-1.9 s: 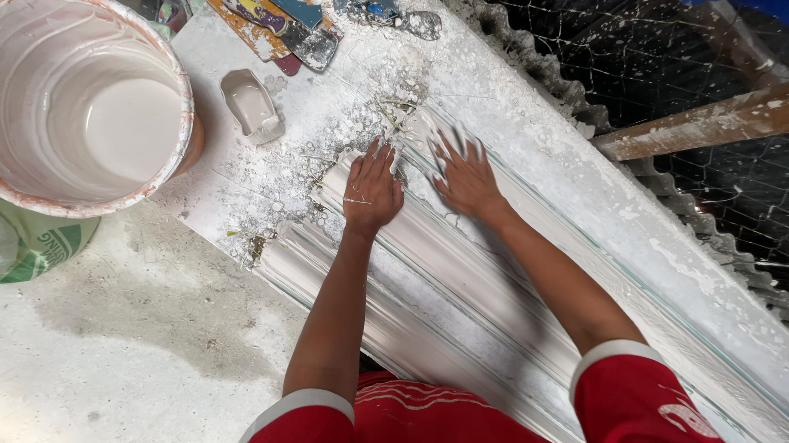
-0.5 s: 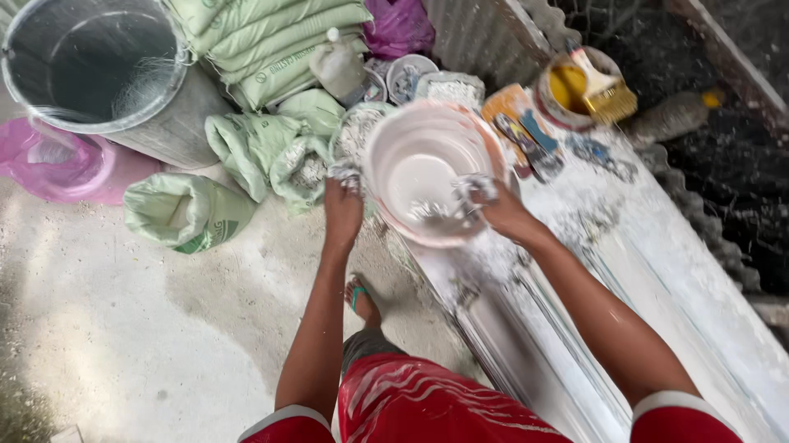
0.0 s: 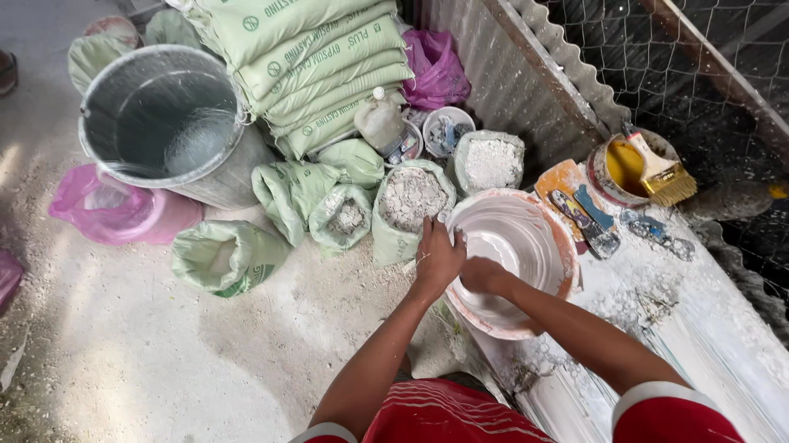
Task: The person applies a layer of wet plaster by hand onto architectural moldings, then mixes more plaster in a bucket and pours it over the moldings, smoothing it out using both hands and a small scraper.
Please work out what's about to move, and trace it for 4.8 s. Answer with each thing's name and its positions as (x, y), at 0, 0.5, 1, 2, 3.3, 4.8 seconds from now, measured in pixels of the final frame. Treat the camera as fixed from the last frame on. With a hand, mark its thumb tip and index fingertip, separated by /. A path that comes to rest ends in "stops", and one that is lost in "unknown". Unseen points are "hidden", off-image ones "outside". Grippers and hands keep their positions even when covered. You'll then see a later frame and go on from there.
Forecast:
right hand: (457, 285)/(466, 280) (463, 275)/(470, 277) (473, 260)/(477, 263) (500, 260)/(501, 259) (452, 270)/(455, 273) (482, 236)/(489, 230)

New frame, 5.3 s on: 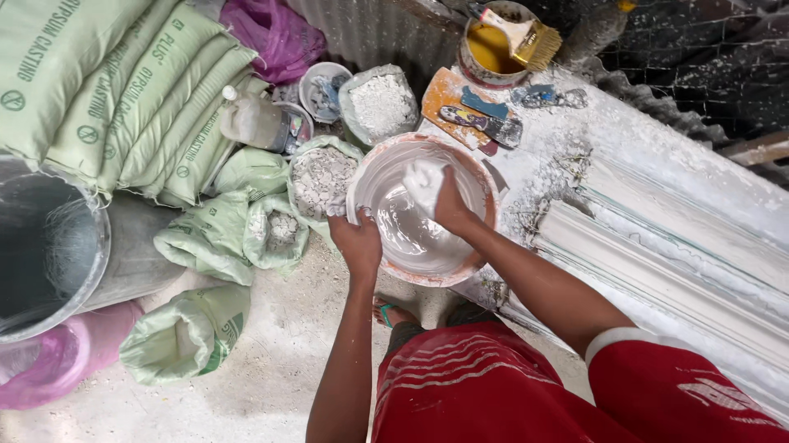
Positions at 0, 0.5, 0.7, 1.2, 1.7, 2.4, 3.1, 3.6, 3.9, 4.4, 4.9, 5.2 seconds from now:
orange plaster bucket: (422, 209) (419, 209) (418, 208) (414, 211) (430, 214) (601, 214) (619, 112) (606, 117) (608, 115) (604, 119) (621, 124) (666, 142)
left hand: (362, 217)/(346, 208) (356, 217)/(338, 206) (354, 219)/(338, 208) (355, 219)/(338, 223) (390, 238)/(372, 243) (572, 222)/(564, 233) (608, 112)/(603, 118) (611, 111)/(610, 121) (619, 111)/(619, 123) (608, 118)/(609, 124) (612, 135)/(611, 142) (678, 151)/(681, 157)
right hand: (408, 219)/(414, 209) (424, 199)/(431, 218) (430, 205)/(440, 219) (474, 193)/(471, 184) (513, 227)/(501, 229) (641, 243)/(643, 252) (633, 154)/(627, 162) (613, 153)/(610, 160) (613, 156)/(609, 164) (616, 154)/(612, 163) (634, 159)/(631, 168) (665, 171)/(660, 182)

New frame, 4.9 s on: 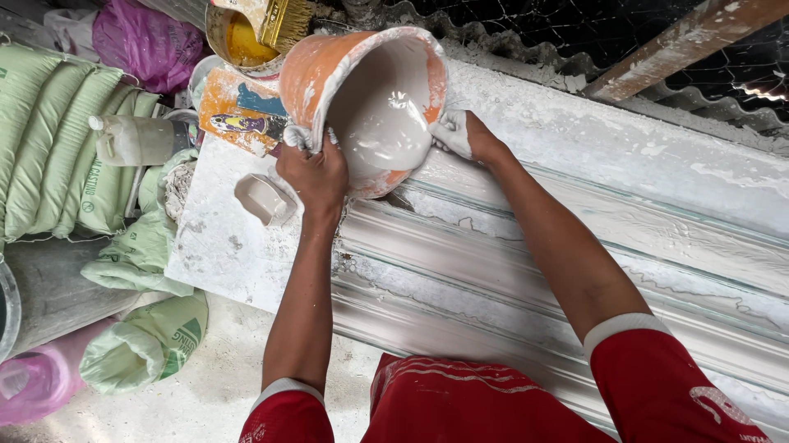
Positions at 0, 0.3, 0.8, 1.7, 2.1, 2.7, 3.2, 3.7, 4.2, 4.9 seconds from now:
orange plaster bucket: (365, 111) (413, 125) (576, 175) outside outside outside outside outside outside outside
left hand: (320, 138)/(313, 150) (377, 152)/(371, 162) (564, 219)/(563, 224) outside outside outside outside outside outside outside
right hand: (425, 138)/(431, 148) (467, 146)/(470, 157) (600, 188)/(602, 199) outside outside outside outside outside outside outside

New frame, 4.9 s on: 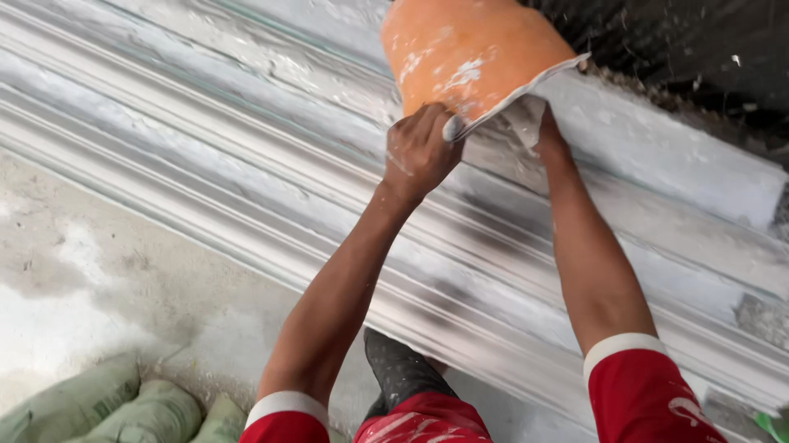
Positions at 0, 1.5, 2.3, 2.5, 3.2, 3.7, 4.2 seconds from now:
orange plaster bucket: (478, 62) outside outside outside outside outside outside
left hand: (460, 124)/(451, 139) outside outside outside outside outside outside
right hand: (502, 119)/(506, 132) outside outside outside outside outside outside

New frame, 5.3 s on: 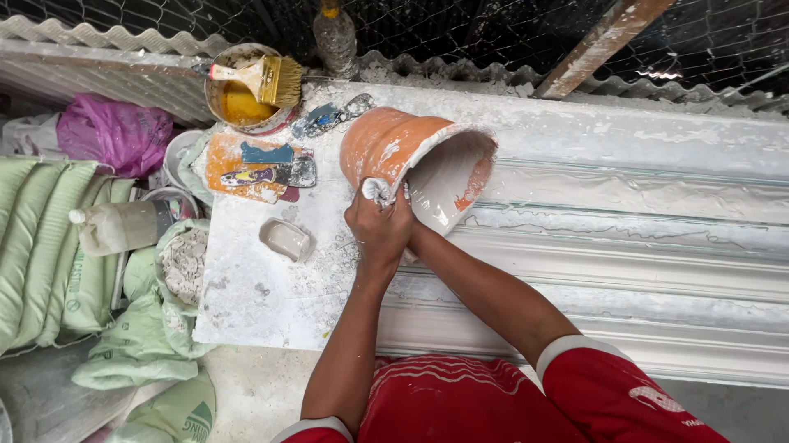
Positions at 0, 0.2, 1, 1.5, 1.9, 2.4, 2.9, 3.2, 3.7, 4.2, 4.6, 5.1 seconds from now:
orange plaster bucket: (419, 170) (395, 174) (272, 168) (278, 180) (363, 190) (588, 262) (760, 355) outside outside outside outside outside
left hand: (394, 186)/(388, 193) (351, 194)/(346, 203) (223, 218)/(213, 225) (232, 247)/(221, 251) (322, 264)/(307, 267) (567, 334)/(555, 338) (764, 440)/outside outside outside outside outside outside
right hand: (386, 195)/(398, 170) (373, 203)/(380, 177) (408, 205)/(397, 188) (440, 190)/(429, 183) (530, 195)/(533, 189) (706, 209)/(697, 193) outside outside outside outside outside outside

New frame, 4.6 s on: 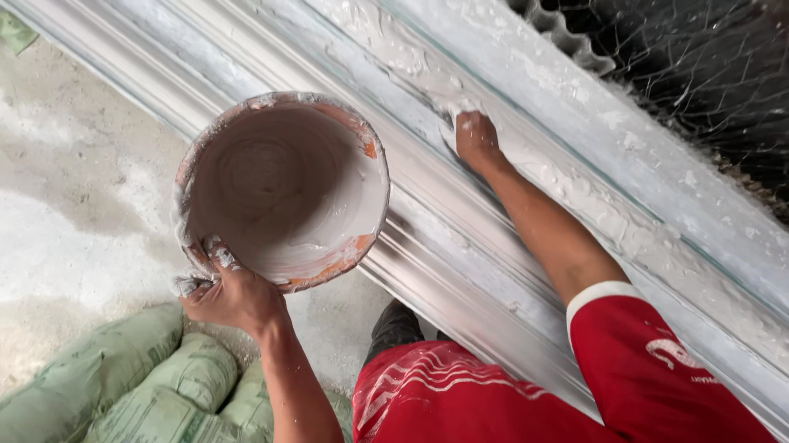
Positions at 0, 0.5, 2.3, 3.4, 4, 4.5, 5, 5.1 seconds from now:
orange plaster bucket: (282, 192) (260, 139) (527, 255) outside outside outside outside outside
left hand: (223, 252)/(220, 257) (191, 190)/(186, 236) (451, 260)/(449, 277) outside outside outside outside outside
right hand: (459, 128)/(464, 134) (517, 40)/(520, 27) (421, 230)/(431, 215) outside outside outside outside (782, 346)/outside

